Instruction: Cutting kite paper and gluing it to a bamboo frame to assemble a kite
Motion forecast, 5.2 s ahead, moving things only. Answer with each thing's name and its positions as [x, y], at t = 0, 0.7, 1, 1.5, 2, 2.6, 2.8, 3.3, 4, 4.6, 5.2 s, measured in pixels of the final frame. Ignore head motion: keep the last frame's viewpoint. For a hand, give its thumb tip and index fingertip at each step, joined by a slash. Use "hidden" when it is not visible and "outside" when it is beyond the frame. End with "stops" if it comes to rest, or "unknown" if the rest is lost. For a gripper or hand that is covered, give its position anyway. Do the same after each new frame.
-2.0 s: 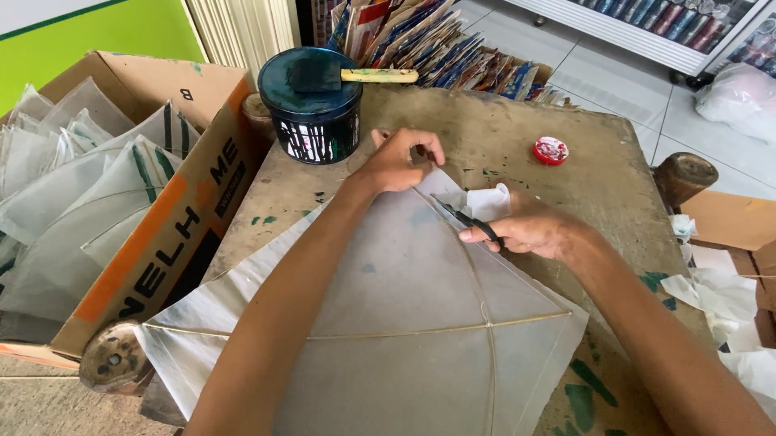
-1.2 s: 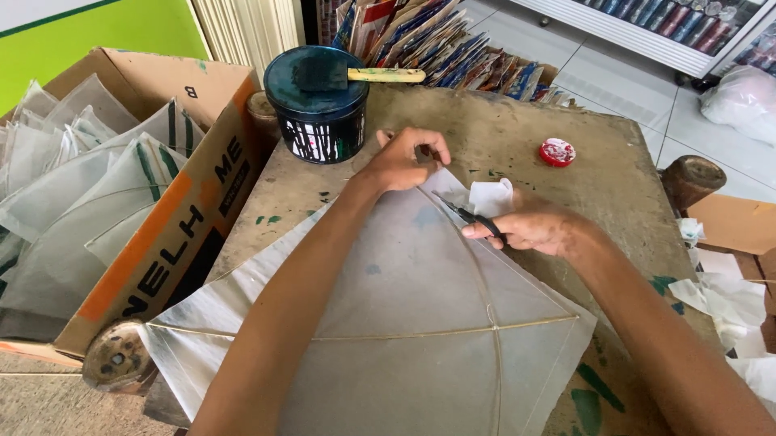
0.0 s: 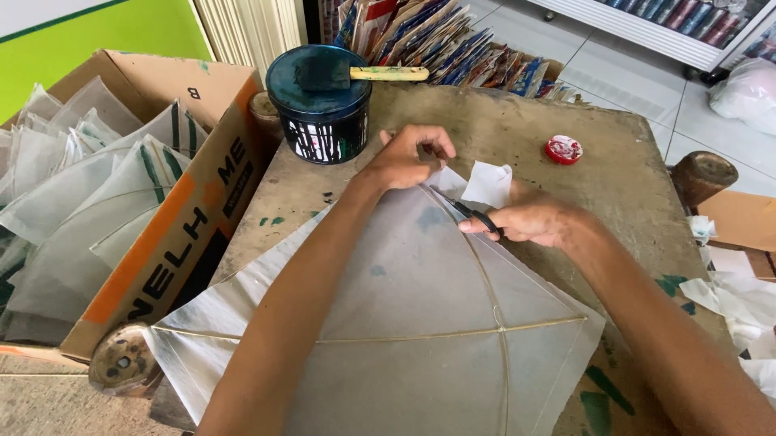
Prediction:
black and red scissors: [469, 214] [468, 207] [467, 207] [462, 202] [460, 199] [456, 195] [455, 196] [454, 196] [450, 194] [448, 190] [444, 185]
white paper offcut strip: [483, 185] [485, 160] [478, 151] [472, 146] [477, 142] [484, 139] [485, 139] [482, 138] [474, 140] [472, 133] [469, 132]
left hand: [442, 162]/[451, 156] [441, 160]/[448, 153] [441, 161]/[447, 155] [441, 162]/[448, 154] [440, 160]/[446, 155] [443, 160]/[450, 150] [443, 160]/[450, 148] [443, 158]/[450, 145] [442, 158]/[449, 145] [443, 157]/[448, 141] [444, 154]/[444, 138]
right hand: [460, 232]/[468, 208] [454, 225]/[467, 185] [448, 225]/[461, 188] [442, 218]/[459, 184] [440, 214]/[458, 185] [435, 209]/[450, 180] [437, 212]/[451, 180] [431, 211]/[451, 180] [435, 210]/[449, 177] [432, 208]/[442, 174] [421, 201]/[434, 180]

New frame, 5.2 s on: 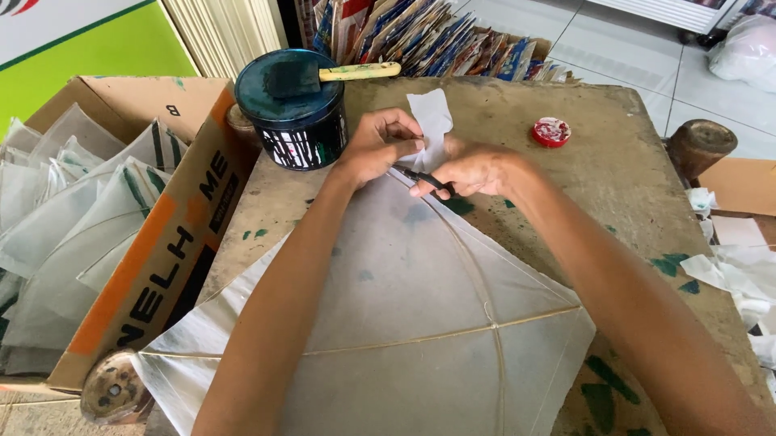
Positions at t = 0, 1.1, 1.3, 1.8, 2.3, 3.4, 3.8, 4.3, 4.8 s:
white paper kite with bamboo frame: [383, 322] [382, 324] [381, 324] [370, 346] stops
black and red scissors: [424, 180] [417, 179] [416, 180] [425, 172] [476, 184] [483, 178] stops
white paper offcut strip: [429, 126] [423, 125] [421, 124] [423, 120] [452, 130] [540, 158] [637, 213] [707, 254] [753, 259]
left hand: [425, 148]/[424, 131] [423, 139]/[415, 125] [422, 138]/[413, 125] [408, 124]/[408, 112] [425, 142]/[423, 133] [548, 131]/[567, 113] [676, 198]/[678, 182] [700, 201]/[706, 203] [743, 256]/[752, 232]
right hand: [404, 199]/[417, 176] [399, 197]/[408, 171] [398, 198]/[404, 169] [410, 198]/[422, 146] [466, 202]/[483, 141] [572, 135]/[631, 98] [730, 172]/[725, 162] [748, 263]/outside outside

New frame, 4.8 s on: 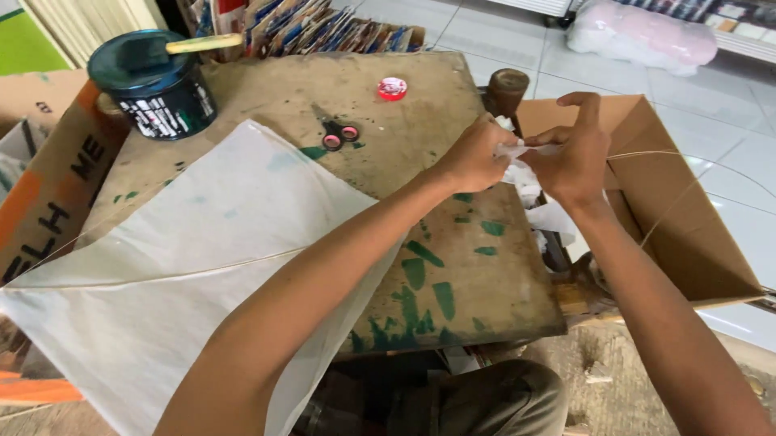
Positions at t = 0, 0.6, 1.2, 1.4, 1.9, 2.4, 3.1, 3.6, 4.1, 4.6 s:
white paper kite with bamboo frame: [206, 269] [206, 269] [206, 269] [206, 269] [206, 269] [232, 273] [260, 280] [266, 269] [285, 261] [295, 255]
left hand: [512, 155]/[520, 140] [509, 142]/[510, 146] [509, 144]/[528, 141] [513, 148]/[517, 151] [500, 140]/[514, 139] [394, 209]/[405, 208] [356, 180]/[370, 167] [344, 148]/[353, 141] [320, 115]/[330, 110] [335, 142]/[338, 129]
right hand: [530, 156]/[561, 104] [526, 150]/[558, 110] [512, 166]/[529, 138] [517, 167]/[536, 136] [519, 157]/[545, 119] [411, 224]/[413, 164] [393, 170]/[413, 142] [369, 141]/[390, 121] [355, 168]/[382, 122] [354, 164]/[384, 121]

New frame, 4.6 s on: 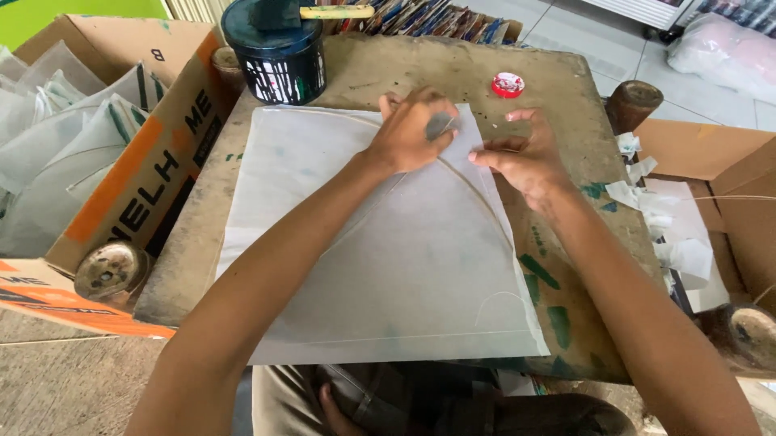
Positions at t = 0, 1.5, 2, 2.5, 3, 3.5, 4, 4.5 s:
white paper kite with bamboo frame: [370, 240] [366, 247] [366, 247] [366, 239] [381, 233] [389, 226] [404, 219] [421, 213]
black and red scissors: [439, 127] [427, 106] [427, 74] stops
red bottle cap of glue: [508, 85] [508, 85] [508, 85] [508, 85] [508, 85] [508, 81] [508, 80] [549, 79]
left hand: [451, 133]/[456, 120] [428, 102]/[435, 108] [409, 73]/[402, 76] [445, 105]/[452, 99] [472, 106]/[481, 95] [482, 100]/[489, 92] [489, 100]/[501, 91] [504, 90]/[512, 84]
right hand: [469, 160]/[508, 118] [474, 124]/[499, 92] [435, 71]/[445, 36] [469, 98]/[474, 74] [531, 108]/[552, 74] [503, 91]/[532, 55] [497, 90]/[530, 53] [539, 83]/[579, 57]

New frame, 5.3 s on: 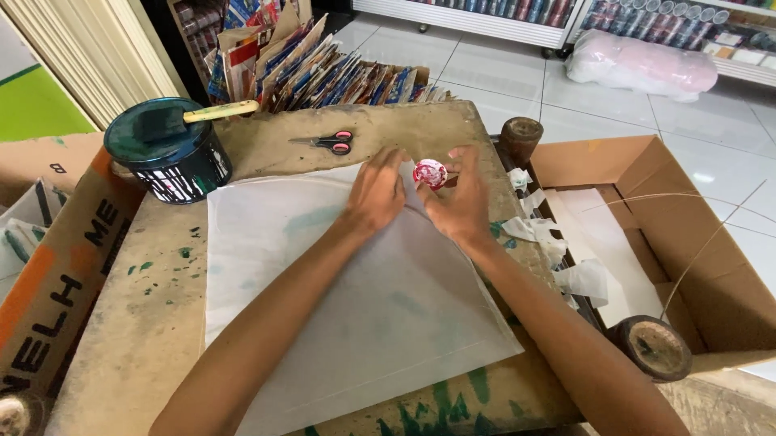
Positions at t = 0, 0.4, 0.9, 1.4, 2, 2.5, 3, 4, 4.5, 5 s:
red bottle cap of glue: [429, 174] [423, 174] [421, 173] [415, 174] [412, 177] [410, 177] [411, 179] [413, 180] [435, 169] [440, 168]
left hand: [396, 174]/[409, 159] [393, 179]/[408, 159] [408, 197]/[419, 155] [414, 195]/[415, 152] [413, 198]/[408, 160] [411, 197]/[409, 161] [410, 199]/[409, 163] [409, 200]/[411, 164] [420, 205]/[406, 160] [424, 202]/[402, 171]
right hand: [418, 186]/[450, 154] [414, 191]/[440, 155] [413, 191]/[434, 164] [410, 190]/[421, 166] [402, 193]/[420, 173] [403, 195]/[418, 176] [403, 195]/[418, 175] [406, 200]/[428, 176] [424, 186]/[452, 151] [445, 179]/[468, 145]

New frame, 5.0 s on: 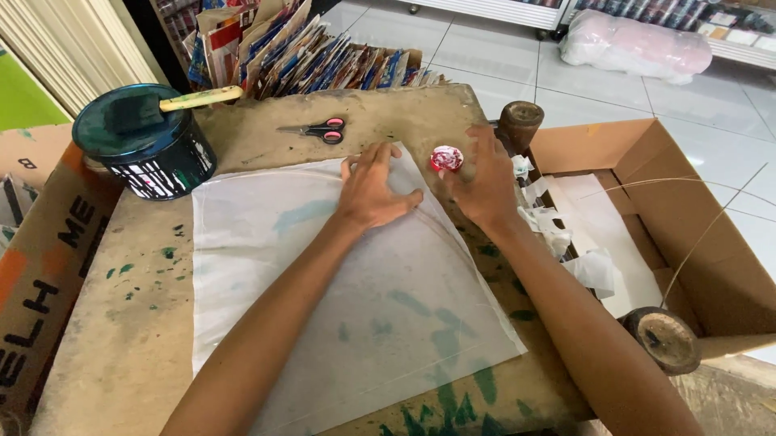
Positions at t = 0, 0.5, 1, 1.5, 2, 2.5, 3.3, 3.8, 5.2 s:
white paper kite with bamboo frame: [343, 288] [343, 290] [347, 292] [340, 293] [345, 293] [327, 279] [353, 282] [352, 282] [346, 284]
red bottle cap of glue: [446, 159] [446, 159] [442, 156] [438, 153] [401, 136] stops
left hand: [423, 194]/[398, 161] [396, 180]/[394, 155] [395, 179]/[394, 155] [388, 174]/[393, 153] [393, 174]/[388, 154] [400, 177]/[397, 161] [420, 175]/[421, 161] [416, 175]/[421, 168] [417, 175]/[423, 167]
right hand: [444, 169]/[468, 133] [434, 162]/[420, 148] [417, 162]/[405, 143] [424, 165]/[437, 126] [422, 148]/[433, 116] [433, 151]/[426, 109] [445, 166]/[431, 156] [443, 161]/[430, 153] [439, 163]/[428, 162]

